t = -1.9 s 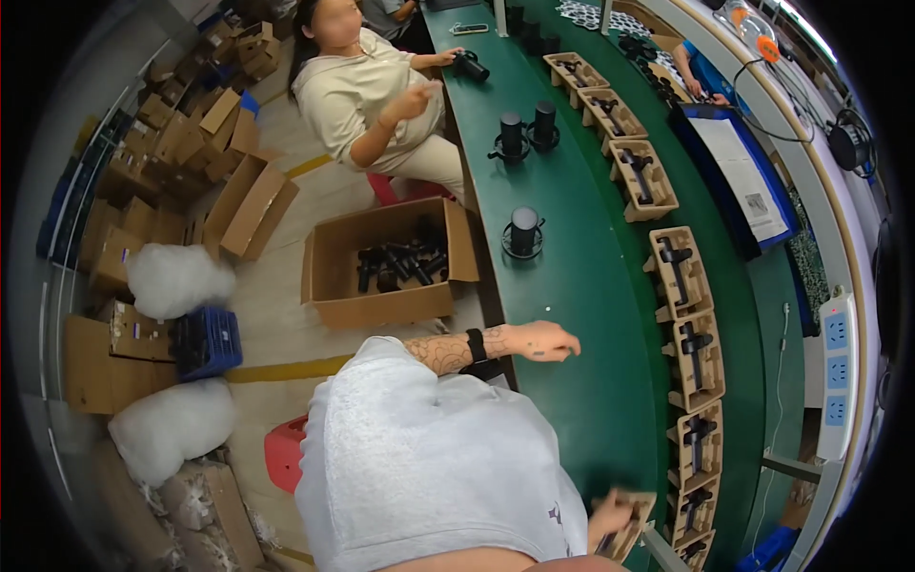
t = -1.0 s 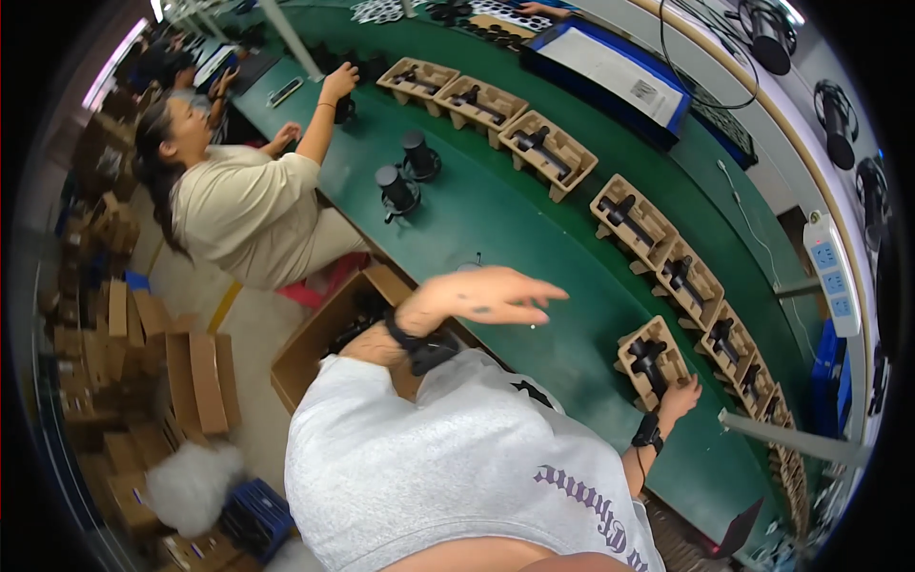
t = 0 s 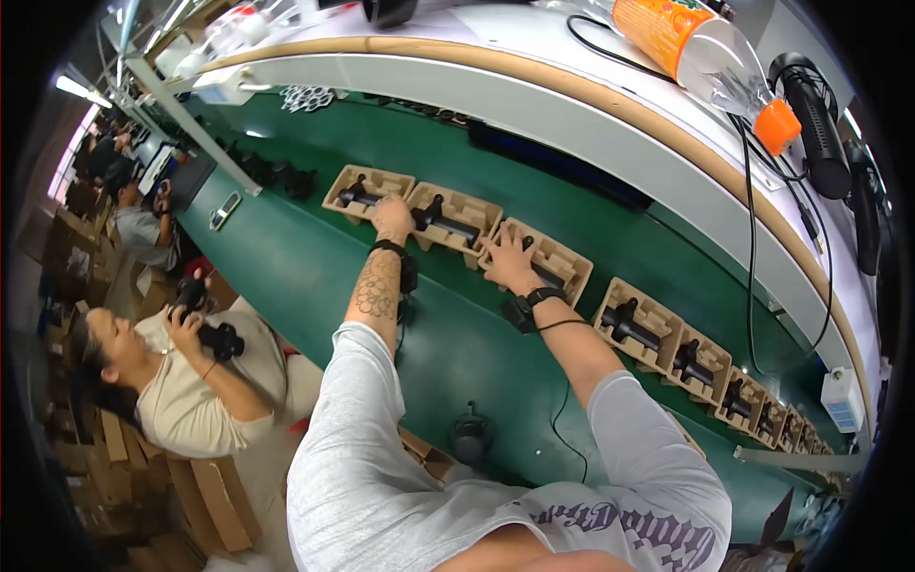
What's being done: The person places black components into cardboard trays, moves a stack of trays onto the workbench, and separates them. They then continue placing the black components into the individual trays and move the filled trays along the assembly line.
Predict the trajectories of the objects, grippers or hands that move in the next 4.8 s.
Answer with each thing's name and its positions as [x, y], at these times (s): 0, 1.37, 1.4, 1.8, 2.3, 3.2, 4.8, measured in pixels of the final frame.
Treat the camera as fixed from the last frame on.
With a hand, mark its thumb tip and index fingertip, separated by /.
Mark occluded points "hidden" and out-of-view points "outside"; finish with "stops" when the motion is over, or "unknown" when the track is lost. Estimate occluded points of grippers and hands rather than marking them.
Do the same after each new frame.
cardboard tray with black component: [686, 436] [686, 436] [686, 436] [686, 436] [685, 451] [663, 415] [628, 322]
cardboard tray with black component: [540, 262] [531, 272] [530, 273] [557, 277] [555, 304] [529, 264] [534, 268]
left hand: [408, 220]/[395, 203] [336, 396]/[330, 375] [344, 402]/[339, 381] [415, 439]/[410, 417] [576, 367]/[581, 348] [563, 296]/[582, 269] [589, 295]/[592, 268]
right hand: [488, 279]/[482, 237] [555, 316]/[536, 282] [552, 316]/[533, 283] [547, 322]/[555, 278] [692, 483]/[696, 477] [682, 452]/[677, 447] [659, 339]/[680, 320]

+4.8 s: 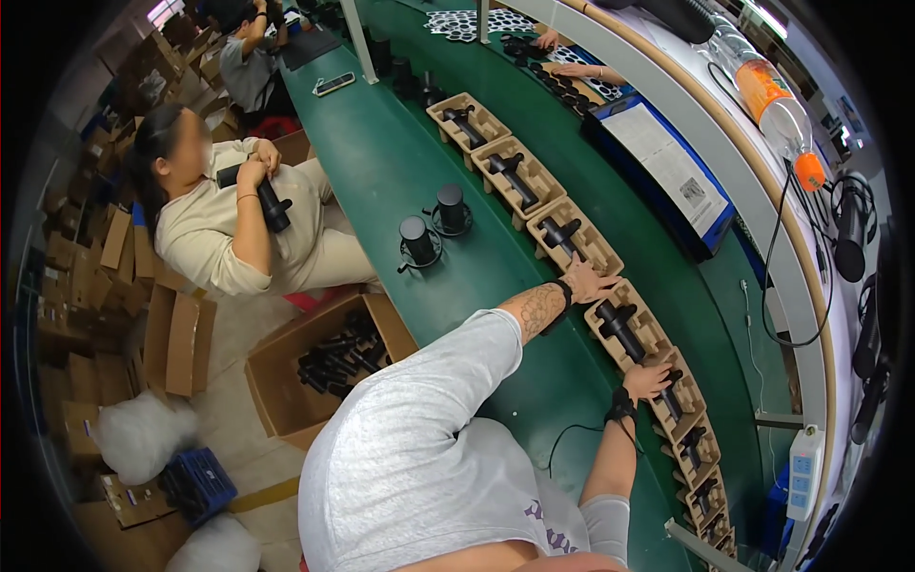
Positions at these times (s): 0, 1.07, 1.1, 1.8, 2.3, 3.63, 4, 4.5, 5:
cardboard tray with black component: [575, 243] [566, 243] [567, 243] [608, 282] stops
long stack of nested cardboard trays: hidden outside outside outside outside [526, 565] outside outside hidden
left hand: [607, 291]/[621, 272] [591, 291]/[601, 267] [590, 291]/[601, 269] [623, 493]/[629, 481] outside [563, 476]/[561, 471] [526, 525]/[521, 524] outside outside
right hand: [646, 367]/[672, 362] [647, 361]/[676, 360] [644, 373]/[672, 371] [569, 537]/[579, 530] outside outside outside unknown

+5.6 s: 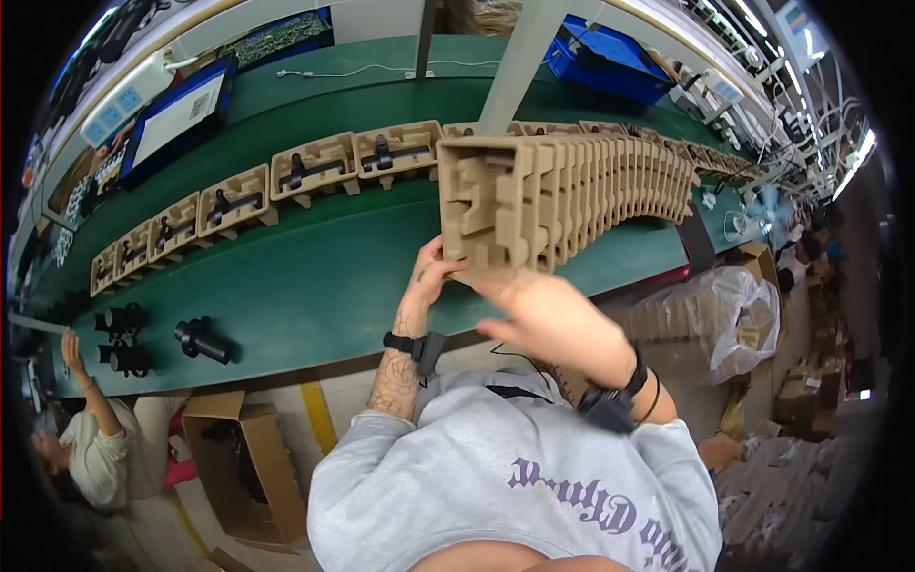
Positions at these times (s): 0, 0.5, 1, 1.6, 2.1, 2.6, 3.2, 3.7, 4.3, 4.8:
long stack of nested cardboard trays: [586, 189] [550, 208] [565, 219] stops
black cylindrical component with ring mount: [203, 340] [203, 340] [203, 340] [203, 340] [203, 340] [203, 340] [178, 350] [157, 357] [137, 359] [105, 330]
empty cardboard tray: hidden hidden hidden [204, 281] [201, 266] [122, 300] [142, 312] stops
empty cardboard tray: hidden hidden hidden [233, 245] [196, 259] [222, 268] [193, 293] stops
left hand: [462, 259]/[459, 232] [401, 254]/[402, 232] [397, 249]/[388, 255] [219, 247]/[213, 259] [218, 269]/[221, 272] [142, 281]/[135, 282] [173, 300]/[161, 306] [163, 367]/[157, 379] [134, 352]/[126, 366] [123, 324]/[112, 332]
right hand: [497, 326]/[492, 289] [615, 170]/[613, 155] [487, 194]/[490, 186] [477, 185]/[479, 161] [290, 271]/[214, 220] [293, 300]/[286, 230] [239, 310]/[239, 272] [328, 291]/[322, 285] [328, 266]/[325, 259] [449, 231]/[448, 222]

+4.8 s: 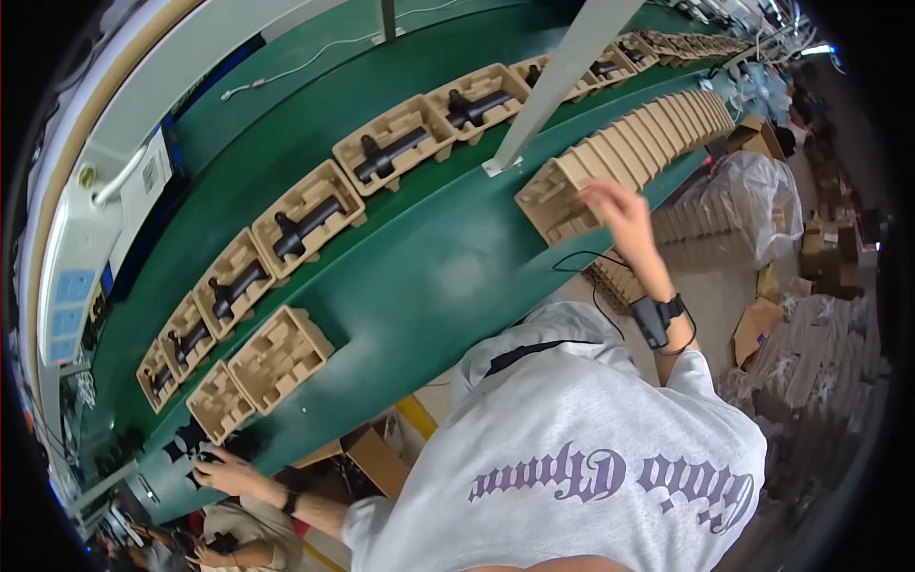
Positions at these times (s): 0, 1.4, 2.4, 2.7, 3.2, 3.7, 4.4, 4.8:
long stack of nested cardboard trays: [636, 150] [636, 150] [636, 150] [636, 150] [641, 139] [647, 134] stops
empty cardboard tray: hidden [489, 268] [301, 461] [284, 436] stops
empty cardboard tray: hidden [521, 235] [387, 279] [356, 297] stops
empty cardboard tray: hidden hidden hidden hidden [589, 185] [569, 279] [473, 389] [331, 422]
empty cardboard tray: hidden hidden hidden hidden hidden [601, 239] [549, 331] [487, 265]
left hand: [214, 437]/[204, 452] [487, 276]/[472, 265] [329, 421]/[324, 422] [312, 406]/[304, 412] [595, 185]/[591, 183] [576, 282]/[561, 281] [509, 367]/[485, 352] [379, 394]/[361, 394]
right hand: [595, 198]/[585, 188] [586, 230]/[567, 163] [443, 284]/[426, 231] [436, 291]/[411, 244] [599, 155]/[594, 130] [594, 247]/[564, 213] [557, 317]/[530, 281] [543, 277]/[544, 209]

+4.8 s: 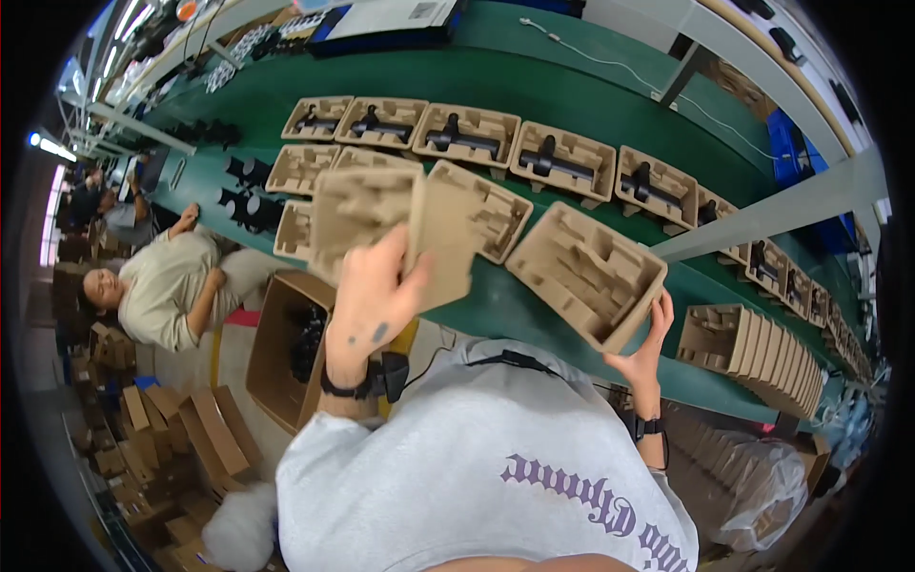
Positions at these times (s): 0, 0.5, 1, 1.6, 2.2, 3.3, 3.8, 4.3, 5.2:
empty cardboard tray: [383, 236] [396, 257] [430, 266] stops
empty cardboard tray: [586, 275] [554, 253] [580, 253] stops
empty cardboard tray: hidden hidden hidden [655, 369] [523, 305] [534, 305] [534, 314] [517, 308] [517, 308]
empty cardboard tray: hidden hidden hidden hidden hidden [641, 270] [663, 289] stops
left hand: [431, 260]/[419, 249] [442, 281]/[428, 279] [651, 321]/[647, 319] [665, 384]/[661, 370] [564, 313]/[550, 311] [673, 294]/[665, 290] [565, 332]/[570, 306] [725, 335]/[715, 332] [664, 391]/[657, 377]
right hand: [601, 345]/[652, 297] [558, 304]/[580, 280] [754, 332]/[765, 318] [723, 340]/[746, 307] [745, 322]/[750, 311] [770, 335]/[772, 322] [776, 335]/[779, 322] [771, 335]/[777, 325] [768, 335]/[772, 326]

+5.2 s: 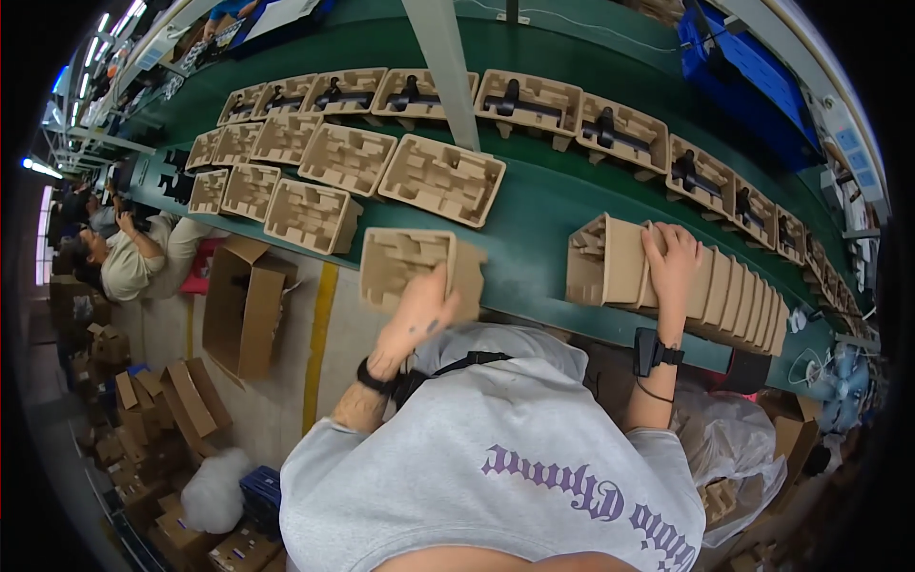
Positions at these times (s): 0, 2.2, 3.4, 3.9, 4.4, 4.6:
long stack of nested cardboard trays: [683, 282] [728, 296] [771, 334] [765, 330] [761, 330] [781, 335]
empty cardboard tray: [419, 275] [406, 239] stops
empty cardboard tray: hidden hidden [702, 254] [644, 225] stops
empty cardboard tray: hidden hidden hidden [737, 311] [726, 312] [728, 295]
left hand: [462, 290]/[456, 275] [573, 318]/[570, 292] [712, 266]/[704, 253] [739, 294]/[729, 283] [744, 319]/[738, 324] [735, 298]/[728, 302]
right hand: [648, 234]/[660, 226] [708, 253]/[717, 249] [758, 288]/[765, 283] [767, 303]/[783, 300] stops

